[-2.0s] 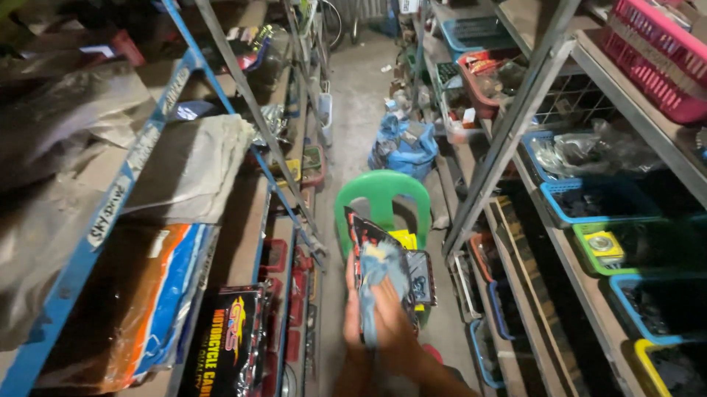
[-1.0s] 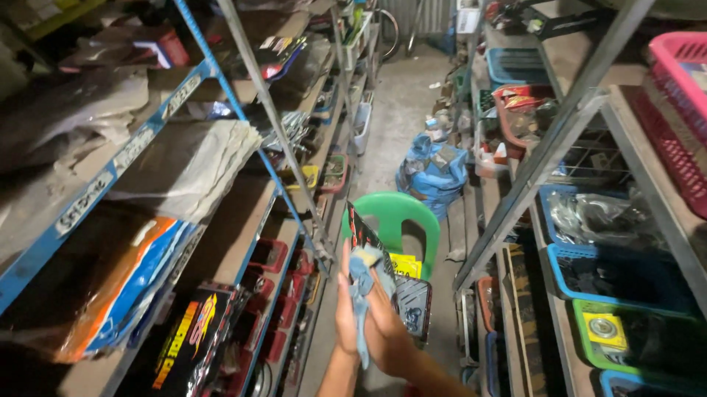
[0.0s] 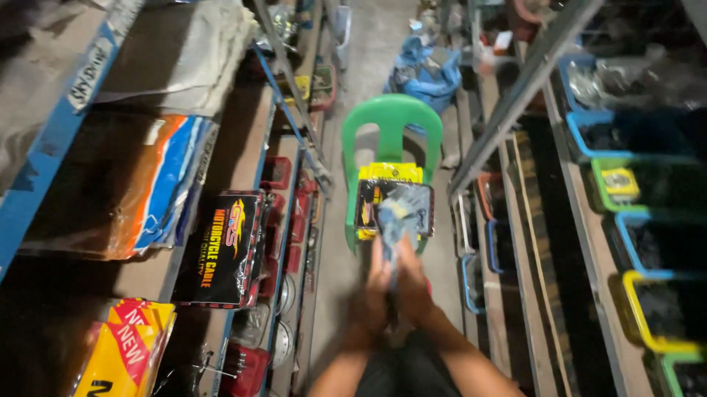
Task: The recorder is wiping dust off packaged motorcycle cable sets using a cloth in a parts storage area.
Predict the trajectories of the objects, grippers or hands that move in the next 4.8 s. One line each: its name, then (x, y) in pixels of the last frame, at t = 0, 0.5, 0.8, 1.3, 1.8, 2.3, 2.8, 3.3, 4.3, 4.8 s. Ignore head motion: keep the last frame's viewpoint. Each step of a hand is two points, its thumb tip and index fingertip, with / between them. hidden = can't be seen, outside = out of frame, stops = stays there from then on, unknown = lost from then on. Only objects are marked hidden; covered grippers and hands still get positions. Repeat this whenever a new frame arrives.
black motorcycle cable package: (392, 276) (398, 297) (411, 290) (431, 209) (432, 162) (427, 191) (414, 182) (355, 182) (339, 177) (332, 173)
light blue wiping cloth: (397, 224) (410, 260) (425, 241) (425, 181) (419, 140) (426, 126) (382, 157) (340, 207) (338, 180) (326, 167)
left hand: (385, 268)/(382, 236) (398, 284)/(403, 253) (411, 271)/(410, 232) (432, 223)/(418, 185) (430, 183)/(406, 149) (400, 194)/(413, 169) (346, 207)/(370, 196) (310, 230)/(330, 214) (332, 226)/(342, 198) (332, 221)/(338, 199)
right hand: (391, 255)/(385, 234) (405, 279)/(412, 250) (414, 275)/(420, 243) (423, 211)/(424, 190) (416, 177)/(414, 150) (423, 156)/(411, 129) (376, 192)/(371, 170) (331, 254)/(326, 212) (330, 207)/(324, 165) (333, 204)/(322, 169)

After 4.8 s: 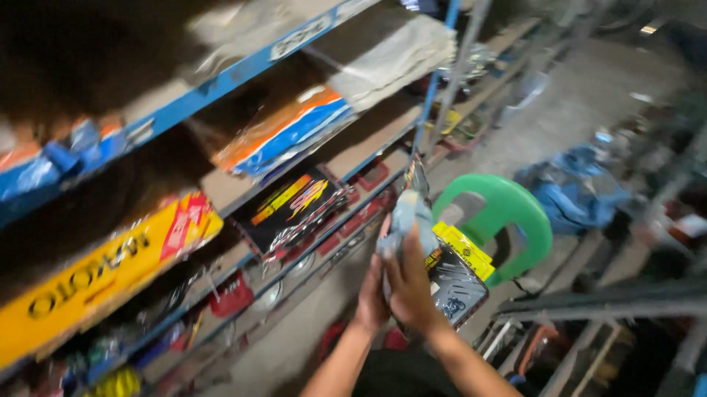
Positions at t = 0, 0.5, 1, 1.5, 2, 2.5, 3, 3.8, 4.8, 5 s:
black motorcycle cable package: (409, 226) (368, 235) (318, 245) (296, 256) (303, 255) (339, 252) (368, 287) (319, 262) (280, 234) (306, 248)
light blue wiping cloth: (407, 224) (367, 233) (336, 215) (312, 211) (315, 218) (366, 189) (376, 207) (325, 213) (313, 257) (338, 225)
left hand: (375, 262)/(395, 248) (344, 272)/(346, 247) (284, 263)/(311, 221) (263, 253)/(296, 219) (292, 253)/(306, 230) (323, 275)/(335, 215) (357, 276)/(346, 229) (336, 269)/(315, 223) (254, 271)/(290, 215) (280, 294)/(311, 225)
right hand: (386, 257)/(403, 222) (352, 275)/(355, 243) (322, 244)/(322, 214) (292, 236)/(308, 197) (301, 230)/(322, 193) (356, 215)/(355, 200) (369, 228)/(354, 213) (319, 219)/(316, 209) (298, 292)/(291, 275) (324, 248)/(323, 233)

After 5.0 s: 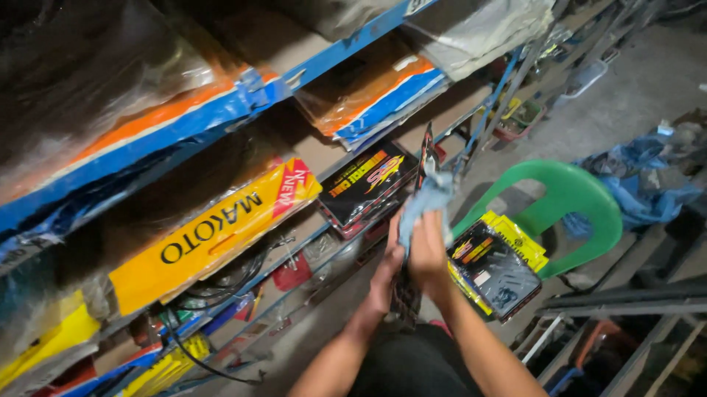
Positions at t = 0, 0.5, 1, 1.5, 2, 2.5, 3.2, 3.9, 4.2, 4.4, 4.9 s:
black motorcycle cable package: (415, 221) (463, 248) (527, 288) (458, 278) (388, 258) (382, 255) (460, 256) (458, 266) (445, 260) (405, 231) (381, 234)
light blue wiping cloth: (426, 205) (480, 225) (478, 200) (457, 205) (394, 236) (393, 245) (471, 224) (476, 246) (442, 222) (414, 249) (396, 255)
left hand: (401, 261)/(411, 201) (442, 256)/(445, 206) (486, 299)/(473, 226) (439, 275)/(431, 226) (364, 244)/(384, 228) (379, 237)/(373, 218) (439, 266)/(444, 219) (428, 257)/(412, 237) (450, 274)/(426, 221) (388, 271)/(383, 219) (367, 284)/(374, 223)
right hand: (412, 227)/(410, 213) (465, 262)/(449, 229) (477, 230)/(460, 212) (447, 226)/(440, 188) (382, 269)/(374, 230) (383, 277)/(383, 230) (462, 225)/(453, 190) (486, 291)/(446, 253) (429, 242)/(421, 201) (398, 292)/(391, 248) (382, 285)/(382, 249)

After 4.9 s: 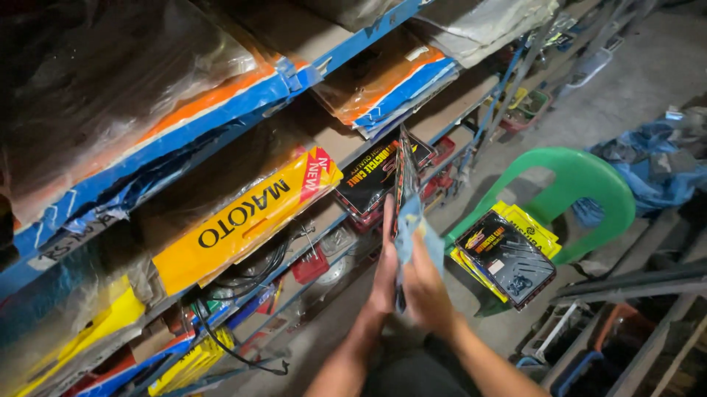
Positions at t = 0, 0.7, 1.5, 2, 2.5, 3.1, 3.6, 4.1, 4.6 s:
black motorcycle cable package: (403, 210) (435, 250) (503, 227) (477, 244) (432, 267) (409, 269) (474, 239) (527, 224) (522, 215)
light blue wiping cloth: (416, 232) (448, 209) (526, 216) (495, 217) (443, 209) (439, 239) (476, 189) (502, 185) (508, 217)
left hand: (394, 254)/(394, 201) (426, 255)/(438, 214) (501, 230)/(484, 196) (468, 243)/(461, 211) (422, 250)/(427, 213) (390, 248)/(405, 218) (453, 252)/(470, 214) (537, 246)/(501, 197) (511, 241)/(495, 199)
right hand: (404, 261)/(403, 226) (439, 234)/(435, 203) (518, 243)/(499, 229) (484, 244)/(462, 221) (436, 229)/(431, 203) (417, 263)/(434, 226) (469, 224)/(462, 201) (499, 215)/(486, 191) (512, 245)/(489, 228)

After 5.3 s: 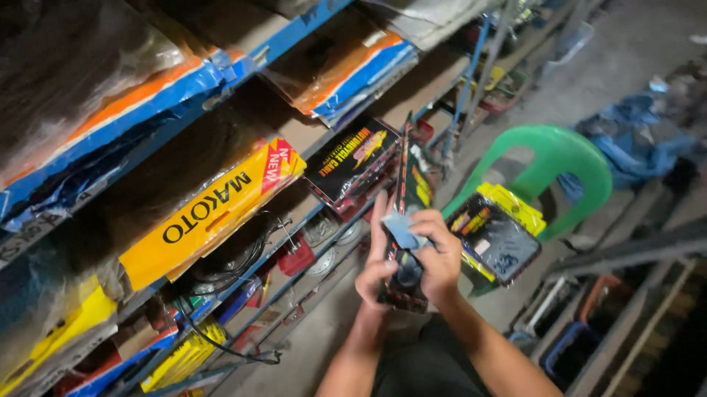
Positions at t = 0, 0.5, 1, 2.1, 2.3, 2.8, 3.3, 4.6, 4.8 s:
black motorcycle cable package: (409, 215) (418, 212) (459, 184) (413, 171) (395, 188) (379, 255) (399, 244) (412, 200) (389, 198)
light blue wiping cloth: (402, 234) (410, 250) (455, 175) (420, 208) (404, 216) (377, 241) (414, 201) (422, 185) (399, 222)
left hand: (390, 268)/(379, 195) (399, 254)/(397, 194) (435, 208)/(428, 191) (397, 223)/(393, 173) (382, 236)/(386, 184) (353, 244)/(367, 216) (386, 271)/(390, 202) (403, 212)/(399, 171) (380, 225)/(372, 197)
right hand: (414, 239)/(402, 235) (414, 252)/(423, 221) (463, 176)/(464, 156) (421, 235)/(405, 214) (404, 247)/(393, 207) (393, 259)/(372, 226) (411, 205)/(410, 170) (417, 184)/(405, 152) (382, 254)/(393, 185)

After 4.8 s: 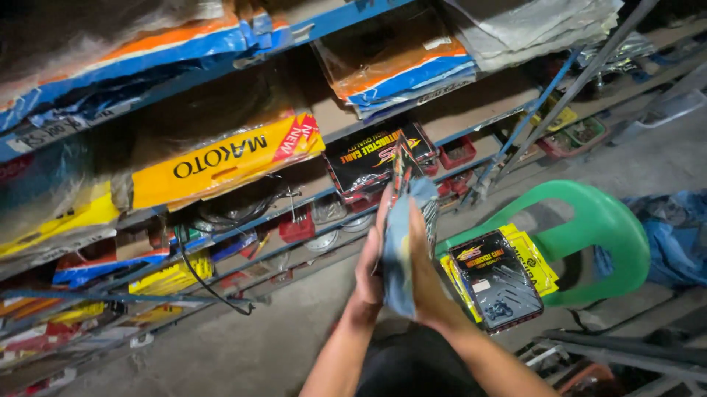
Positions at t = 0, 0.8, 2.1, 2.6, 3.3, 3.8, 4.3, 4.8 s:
black motorcycle cable package: (402, 215) (370, 274) (470, 205) (457, 226) (407, 260) (439, 230) (479, 192) (486, 203)
light blue wiping cloth: (403, 243) (419, 236) (453, 246) (465, 222) (420, 243) (405, 237) (467, 237) (484, 231)
left hand: (382, 239)/(387, 207) (345, 267)/(380, 238) (449, 254)/(447, 205) (439, 277)/(445, 214) (374, 256)/(379, 216) (389, 241)/(410, 231) (451, 218)/(464, 187) (449, 228)/(467, 212)
right hand: (374, 267)/(410, 204) (374, 306)/(406, 251) (440, 282)/(435, 241) (420, 269)/(421, 222) (412, 260)/(414, 235) (393, 255)/(399, 219) (463, 262)/(471, 220) (490, 261)/(482, 216)

